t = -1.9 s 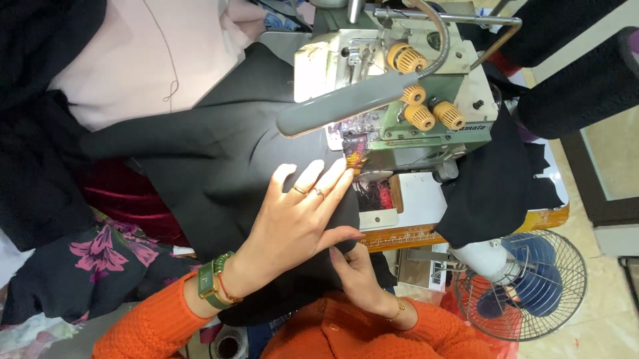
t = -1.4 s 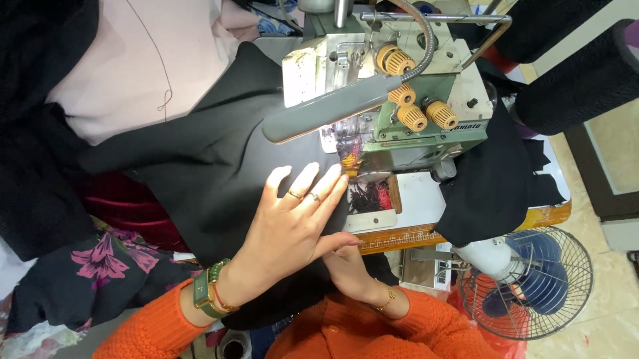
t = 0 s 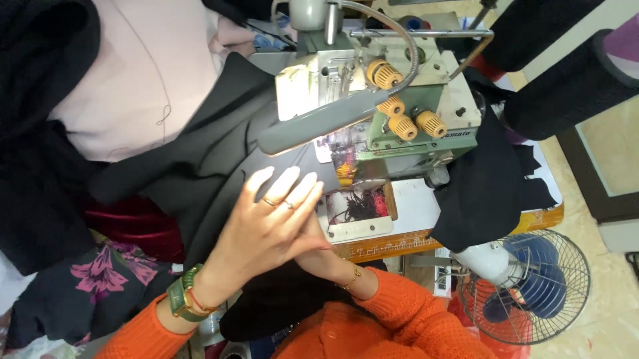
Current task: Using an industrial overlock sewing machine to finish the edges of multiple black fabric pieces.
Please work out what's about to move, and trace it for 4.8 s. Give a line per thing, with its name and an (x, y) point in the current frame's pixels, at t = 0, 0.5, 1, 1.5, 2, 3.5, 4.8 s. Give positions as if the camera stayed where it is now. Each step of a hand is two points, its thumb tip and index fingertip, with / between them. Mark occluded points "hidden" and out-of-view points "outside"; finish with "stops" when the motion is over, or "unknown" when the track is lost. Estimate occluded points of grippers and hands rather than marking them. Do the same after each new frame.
black fabric piece: (210, 165) (215, 164) (214, 175) (216, 187) (216, 187) (235, 189) (236, 176)
left hand: (334, 245)/(319, 185) (320, 215)/(296, 172) (316, 177)/(281, 163) (311, 188)/(287, 161) (316, 202)/(295, 150) (342, 226)/(329, 183) (338, 219)/(325, 182)
right hand: (267, 217)/(264, 219) (275, 216)/(281, 226) (317, 214)/(291, 208) (344, 184)/(345, 156) (348, 210)/(340, 192) (330, 240)/(328, 253) (327, 219)/(329, 237)

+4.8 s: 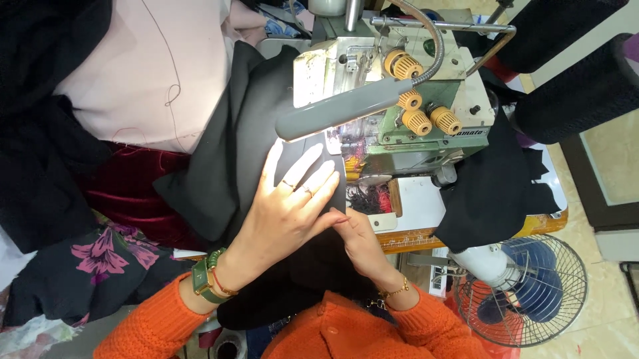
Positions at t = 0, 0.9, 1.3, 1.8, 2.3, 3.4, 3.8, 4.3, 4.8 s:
black fabric piece: (245, 165) (264, 169) (241, 161) (235, 152) (234, 144) (261, 138) (251, 133) (259, 155) (231, 139)
left hand: (347, 214)/(336, 175) (248, 214)/(231, 200) (114, 112)/(94, 108) (346, 219)/(338, 177) (346, 220)/(341, 179) (293, 153)/(275, 122) (291, 194)/(263, 149) (167, 116)/(152, 122) (343, 217)/(335, 175)
right hand: (333, 213)/(334, 232) (334, 220)/(318, 225) (333, 239)/(351, 257) (332, 241)/(319, 254) (340, 224)/(323, 237) (328, 191)/(316, 210) (333, 212)/(346, 230) (332, 220)/(337, 233) (327, 224)/(326, 246)

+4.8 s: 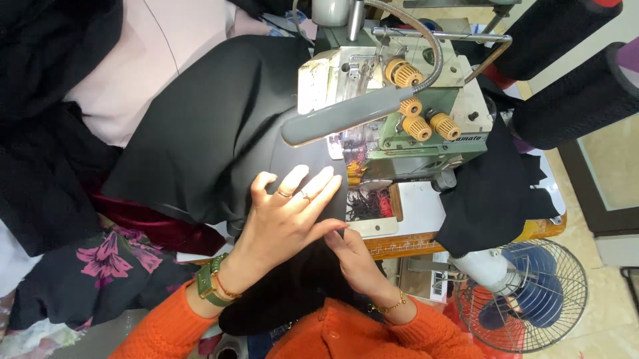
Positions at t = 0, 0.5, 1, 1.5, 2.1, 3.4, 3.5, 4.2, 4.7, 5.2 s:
black fabric piece: (235, 145) (232, 143) (233, 143) (231, 142) (231, 142) (226, 131) (224, 132) (224, 152) stops
left hand: (345, 222)/(337, 181) (345, 222)/(339, 183) (347, 219)/(340, 181) (347, 218)/(338, 181) (343, 222)/(340, 185) (333, 173)/(315, 143) (332, 179)/(300, 141) (293, 185)/(311, 157) (333, 207)/(331, 174) (343, 204)/(342, 171)
right hand: (329, 229)/(328, 251) (330, 218)/(332, 244) (334, 208)/(314, 205) (331, 204)/(320, 219) (334, 198)/(312, 204) (308, 213)/(305, 215) (305, 219)/(304, 217) (327, 230)/(328, 243) (331, 222)/(316, 221) (333, 223)/(330, 236)

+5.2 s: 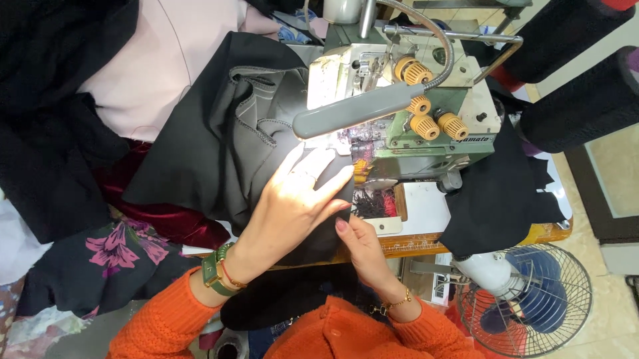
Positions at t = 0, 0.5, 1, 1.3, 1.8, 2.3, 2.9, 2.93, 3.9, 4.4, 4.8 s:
black fabric piece: (235, 145) (234, 142) (234, 139) (234, 137) (232, 135) (230, 137) (235, 146) (235, 146) (242, 160) stops
left hand: (350, 202)/(350, 169) (350, 207)/(345, 176) (350, 211)/(344, 177) (348, 210)/(343, 177) (343, 196)/(334, 166) (336, 171)/(330, 136) (339, 192)/(306, 154) (339, 192)/(308, 152) (344, 217)/(326, 168) (351, 208)/(342, 162) (354, 212)/(344, 168)
right hand: (339, 221)/(335, 234) (340, 221)/(328, 229) (345, 208)/(340, 225) (349, 194)/(349, 216) (347, 193)/(328, 206) (326, 209)/(335, 208) (353, 197)/(361, 167) (356, 191)/(367, 158) (327, 224)/(319, 213) (335, 219)/(334, 223) (338, 219)/(332, 228)

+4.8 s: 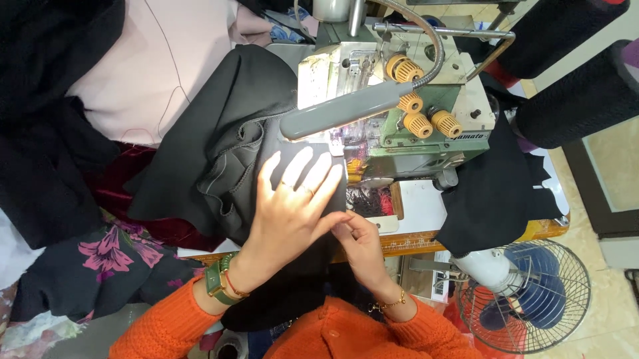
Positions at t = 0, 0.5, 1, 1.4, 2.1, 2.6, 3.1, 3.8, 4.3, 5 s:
black fabric piece: (235, 160) (235, 153) (234, 153) (233, 152) (252, 167) (265, 185) (246, 176) (239, 149) (236, 138) (253, 155)
left hand: (349, 213)/(339, 168) (351, 218)/(340, 179) (349, 218)/(341, 179) (347, 211)/(338, 175) (290, 201)/(241, 197) (218, 122)/(204, 95) (351, 219)/(341, 176) (348, 216)/(341, 175) (337, 203)/(329, 164) (252, 212)/(231, 221)
right hand: (334, 220)/(328, 228) (336, 223)/(328, 237) (335, 214)/(341, 232) (336, 204)/(330, 211) (315, 235)/(313, 243) (326, 240)/(310, 243) (331, 239)/(335, 261) (333, 206)/(316, 204) (332, 199)/(339, 219) (321, 239)/(312, 232)

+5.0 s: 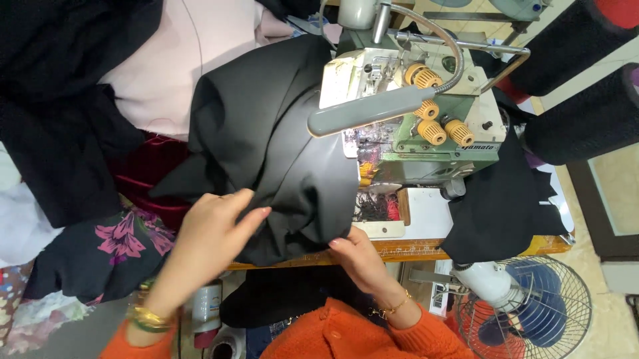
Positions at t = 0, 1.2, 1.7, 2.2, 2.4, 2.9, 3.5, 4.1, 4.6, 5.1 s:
black fabric piece: (270, 155) (254, 154) (253, 153) (255, 146) (255, 145) (260, 136) (268, 171) (275, 183) (247, 172) (242, 163)
left hand: (265, 209)/(244, 217) (361, 221)/(355, 177) (357, 222)/(354, 178) (357, 219)/(355, 176) (358, 216)/(353, 174) (300, 174)/(274, 134) (217, 194)/(220, 170) (249, 154)/(254, 129) (354, 224)/(352, 178) (352, 225)/(353, 181)
right hand: (329, 241)/(321, 233) (337, 238)/(340, 254) (339, 226)/(328, 242) (340, 211)/(323, 210) (342, 203)/(333, 213) (331, 211)/(329, 210) (341, 233)/(331, 219) (338, 223)/(332, 212) (335, 234)/(334, 251) (341, 224)/(337, 241)

